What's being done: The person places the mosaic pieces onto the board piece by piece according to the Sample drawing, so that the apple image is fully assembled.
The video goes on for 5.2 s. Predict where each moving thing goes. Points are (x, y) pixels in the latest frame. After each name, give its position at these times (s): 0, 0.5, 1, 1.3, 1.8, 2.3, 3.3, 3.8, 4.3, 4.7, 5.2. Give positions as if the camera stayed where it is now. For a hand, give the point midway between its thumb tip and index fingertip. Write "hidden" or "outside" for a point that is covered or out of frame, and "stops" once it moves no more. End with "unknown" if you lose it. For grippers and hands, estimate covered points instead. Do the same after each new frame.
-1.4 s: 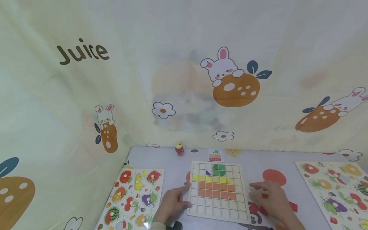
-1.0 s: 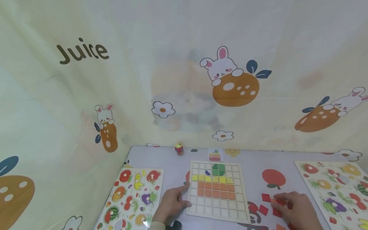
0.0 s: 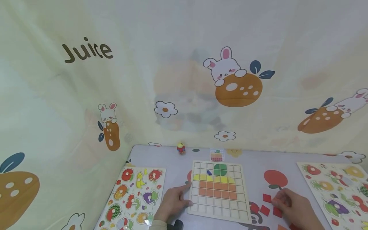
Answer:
orange square tile: (275, 201) (263, 180) (227, 173) (213, 175) (200, 183) (197, 183) stops
orange square tile: (282, 228) (282, 228) (282, 228) (282, 228) (282, 228) (282, 228) (282, 228) (282, 228) (278, 213) (247, 190) (209, 183)
right hand: (274, 195) (264, 175) (230, 169) (216, 172) (202, 181) (200, 180) (240, 190) unknown

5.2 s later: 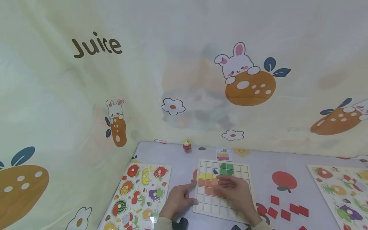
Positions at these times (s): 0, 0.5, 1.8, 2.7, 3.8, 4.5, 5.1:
orange square tile: (216, 183) (202, 190) stops
red square tile: (275, 200) (275, 200) hidden (274, 197) (237, 183) (204, 198) (201, 197)
right hand: (220, 179) (207, 187) (258, 188) (275, 190) (241, 180) (207, 195) (207, 195)

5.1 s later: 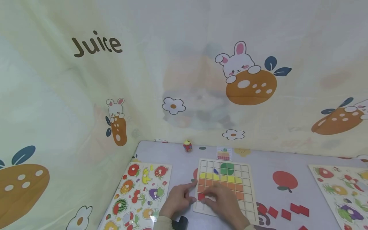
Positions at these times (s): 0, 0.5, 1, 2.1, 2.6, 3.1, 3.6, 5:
red square tile: (262, 209) (262, 209) (262, 209) (271, 193) (262, 191) (255, 189) (243, 186) (208, 198)
right hand: (207, 194) (212, 192) (258, 202) (271, 192) (265, 187) (257, 184) (246, 182) (213, 195)

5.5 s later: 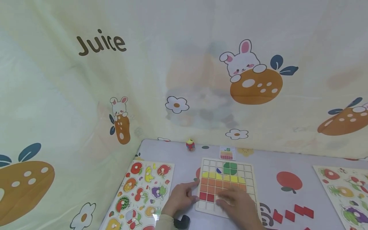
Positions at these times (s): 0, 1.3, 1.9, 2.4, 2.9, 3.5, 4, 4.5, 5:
red square tile: (278, 217) (277, 206) (248, 190) (220, 195) (219, 198) stops
red square tile: (290, 216) (290, 216) (290, 216) (290, 216) (290, 216) (290, 216) (290, 215) (280, 204) (270, 193)
right hand: (222, 195) (275, 200) (250, 188) (224, 192) (223, 195) (235, 192) (288, 211) unknown

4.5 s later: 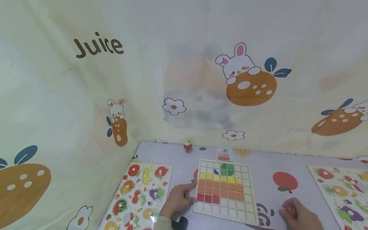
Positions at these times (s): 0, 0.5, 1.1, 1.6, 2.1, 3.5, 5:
red square tile: (276, 203) (267, 193) (231, 199) (225, 200) stops
red square tile: (295, 209) (295, 209) (295, 209) (295, 209) (295, 209) (296, 209) (235, 202)

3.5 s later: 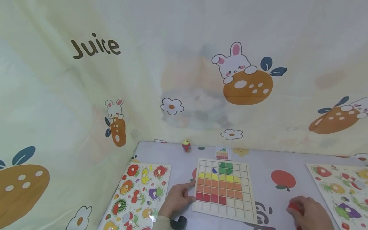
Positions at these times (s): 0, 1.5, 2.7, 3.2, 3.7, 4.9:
red square tile: (294, 207) (233, 200) stops
red square tile: (302, 211) (302, 211) hidden hidden (301, 209) (239, 203)
right hand: (291, 207) (235, 197) (267, 196) unknown

